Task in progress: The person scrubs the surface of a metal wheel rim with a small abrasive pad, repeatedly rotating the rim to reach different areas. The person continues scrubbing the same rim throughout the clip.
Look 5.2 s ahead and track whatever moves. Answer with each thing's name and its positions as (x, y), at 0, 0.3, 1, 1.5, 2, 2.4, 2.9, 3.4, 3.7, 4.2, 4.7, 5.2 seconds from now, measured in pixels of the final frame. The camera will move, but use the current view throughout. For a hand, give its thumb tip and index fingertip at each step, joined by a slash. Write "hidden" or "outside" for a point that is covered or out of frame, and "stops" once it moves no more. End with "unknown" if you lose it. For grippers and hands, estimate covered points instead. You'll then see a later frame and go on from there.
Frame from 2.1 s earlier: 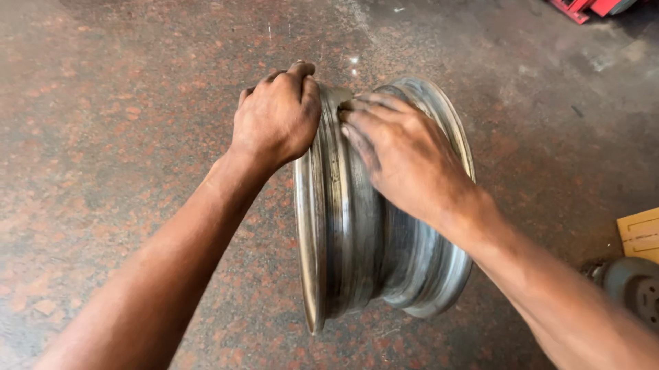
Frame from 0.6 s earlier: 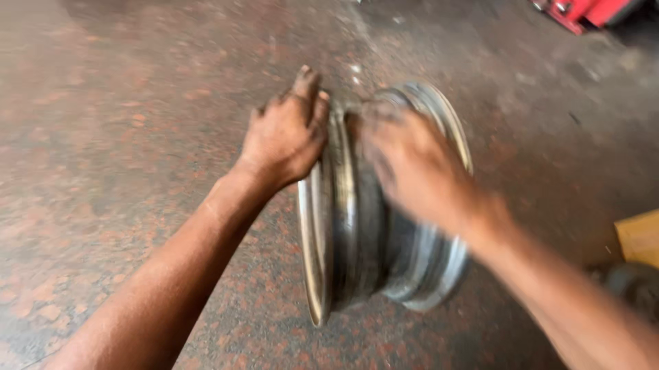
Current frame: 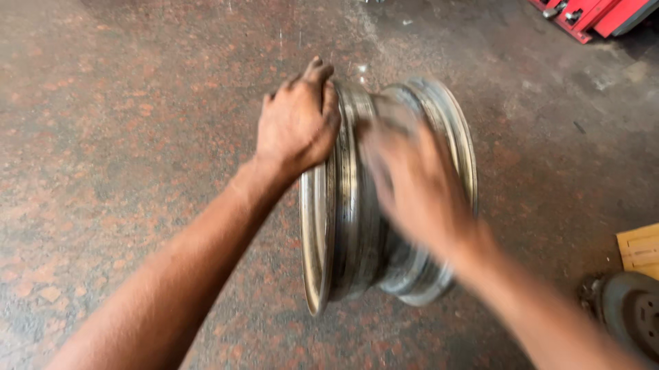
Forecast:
silver metal wheel rim: (385, 194) (382, 191) (387, 187) (389, 185) (387, 181) (387, 186) (391, 181) (390, 180) (387, 175) (389, 180) stops
small reddish-brown abrasive pad: (364, 132) (369, 128) (381, 120) (385, 112) (392, 168) (390, 157) (383, 112) (366, 199) (371, 177) (383, 139) (384, 135) (386, 174)
left hand: (326, 81)/(324, 65) (325, 82)/(326, 68) (329, 79)/(329, 64) (331, 74)/(330, 59) (330, 75)/(330, 59) (336, 76)/(332, 62) (334, 72)/(328, 56) (330, 65)/(327, 48) (332, 62)/(325, 46) (332, 65)/(327, 47) (332, 66)/(326, 51) (332, 64)/(328, 46)
right hand: (369, 177)/(360, 162) (369, 190)/(363, 166) (376, 151)/(372, 129) (378, 127)/(382, 118) (375, 151)/(385, 154) (375, 146)/(386, 146) (373, 149)/(382, 147) (362, 176)/(365, 175) (360, 165)/(369, 158) (375, 140)/(383, 127) (372, 130)/(378, 128) (376, 149)/(383, 138)

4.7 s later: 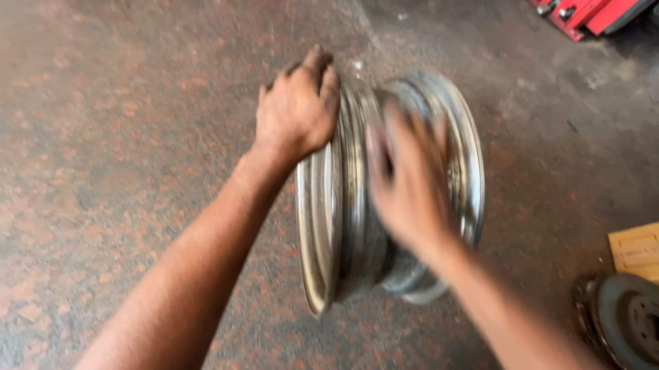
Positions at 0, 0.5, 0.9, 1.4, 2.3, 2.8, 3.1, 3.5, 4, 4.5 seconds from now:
small reddish-brown abrasive pad: (383, 144) (384, 185) (384, 165) (381, 109) (380, 121) (359, 110) (365, 141) (368, 120) (376, 131) (377, 147)
left hand: (329, 71)/(323, 56) (330, 70)/(324, 50) (330, 72)/(326, 57) (331, 71)/(327, 55) (327, 75)/(325, 56) (325, 76)/(319, 57) (325, 85)/(322, 63) (323, 89)/(321, 68) (323, 88)/(321, 67) (325, 83)/(324, 66)
right hand: (370, 138)/(377, 137) (375, 158)/(382, 147) (373, 153)/(383, 144) (375, 141)/(382, 121) (368, 118)/(379, 100) (354, 179)/(365, 130) (351, 201)/(371, 145) (355, 181)/(368, 133) (358, 185)/(377, 133) (350, 191)/(374, 131)

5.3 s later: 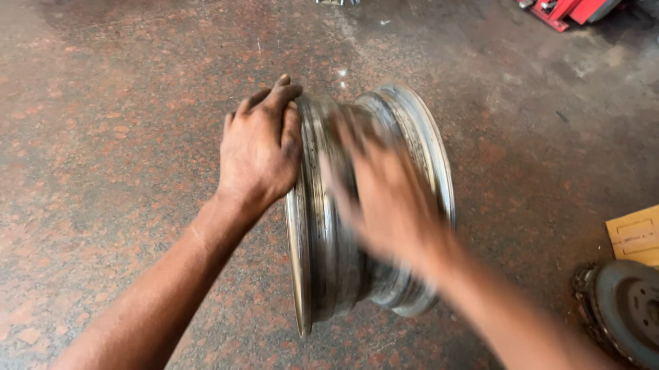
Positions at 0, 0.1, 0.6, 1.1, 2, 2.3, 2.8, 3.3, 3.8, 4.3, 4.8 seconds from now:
silver metal wheel rim: (368, 208) (372, 205) (371, 205) (384, 205) (383, 210) (381, 209) (372, 216) (372, 200) (370, 198) stops
small reddish-brown abrasive pad: (340, 125) (337, 114) (365, 120) (395, 133) (392, 140) (395, 155) (390, 150) (366, 132) (342, 114) hidden hidden
left hand: (290, 105)/(294, 88) (291, 106)/(295, 88) (289, 100)/(296, 86) (359, 119)/(361, 121) (382, 157)/(383, 113) (381, 159)/(371, 143) (353, 133)/(320, 84) (305, 100)/(290, 73) (303, 99)/(294, 76) (299, 95)/(293, 72) (297, 97)/(298, 76)
right hand: (329, 176)/(343, 129) (332, 170)/(341, 130) (360, 131)/(353, 117) (411, 157)/(414, 122) (402, 157)/(398, 133) (406, 166)/(398, 139) (391, 175)/(378, 150) (395, 210)/(353, 181) (390, 187)/(355, 161) (375, 204)/(346, 176) (383, 180)/(349, 147)

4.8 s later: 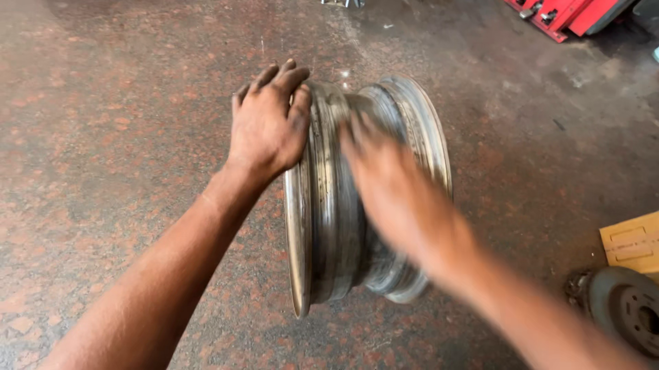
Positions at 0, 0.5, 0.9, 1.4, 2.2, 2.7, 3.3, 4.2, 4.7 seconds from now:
small reddish-brown abrasive pad: hidden hidden hidden (340, 137) (341, 114) hidden hidden hidden hidden
right hand: (382, 178)/(349, 145) (376, 179)/(352, 153) (381, 195)/(348, 169) (370, 178)/(342, 155) (379, 158)/(351, 142) (373, 184)/(347, 167) (382, 183)/(351, 155) (391, 171)/(355, 139) (394, 178)/(356, 148)

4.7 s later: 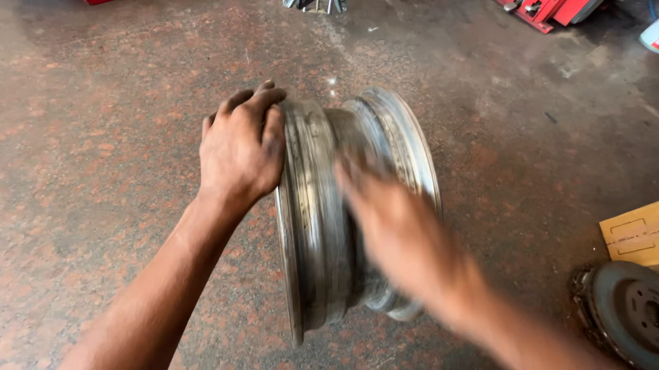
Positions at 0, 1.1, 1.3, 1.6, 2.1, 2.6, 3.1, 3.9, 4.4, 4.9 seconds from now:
silver metal wheel rim: (356, 213) (358, 199) (358, 199) (356, 196) (360, 200) (360, 197) (356, 199) (362, 201) (359, 202) (360, 207)
small reddish-brown abrasive pad: hidden hidden (329, 121) (333, 132) (340, 152) (347, 170) (332, 120) (372, 176) (373, 178) (361, 197)
left hand: (279, 109)/(284, 90) (295, 96)/(280, 66) (293, 94)/(288, 70) (295, 95)/(291, 73) (297, 90)/(292, 74) (298, 92)/(292, 73) (298, 96)/(294, 77) (303, 107)/(296, 80) (304, 118)/(296, 85) (303, 122)/(293, 88)
right hand: (386, 204)/(344, 175) (311, 222)/(333, 158) (317, 185)/(334, 139) (315, 206)/(334, 152) (320, 181)/(336, 135) (324, 206)/(342, 156) (337, 165)/(336, 134) (363, 180)/(373, 165) (368, 183)/(369, 173) (350, 197)/(362, 183)

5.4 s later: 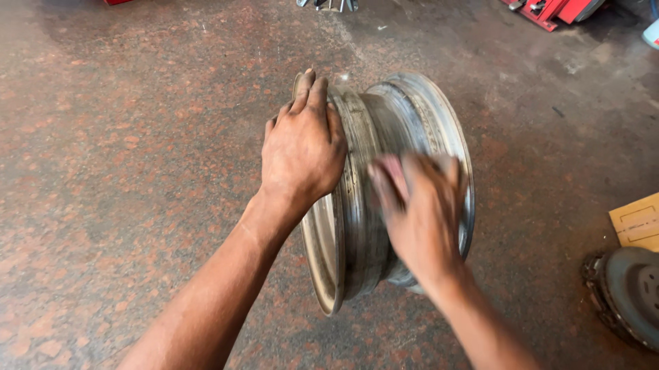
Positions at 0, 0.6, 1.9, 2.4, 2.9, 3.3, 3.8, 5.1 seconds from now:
small reddish-brown abrasive pad: (390, 178) (364, 96) (387, 192) (380, 156) (368, 106) (369, 114) (381, 174) (362, 97)
left hand: (330, 110)/(315, 77) (323, 101)/(313, 73) (325, 98)/(312, 68) (322, 104)/(312, 72) (325, 104)/(310, 70) (324, 101)/(312, 72) (323, 102)/(310, 70) (322, 96)/(314, 73)
right hand: (371, 165)/(390, 162) (354, 112)/(366, 101) (366, 164)/(379, 156) (366, 148)/(375, 134) (363, 125)/(371, 113) (363, 130)/(367, 117) (365, 147)/(374, 139) (358, 116)/(361, 114)

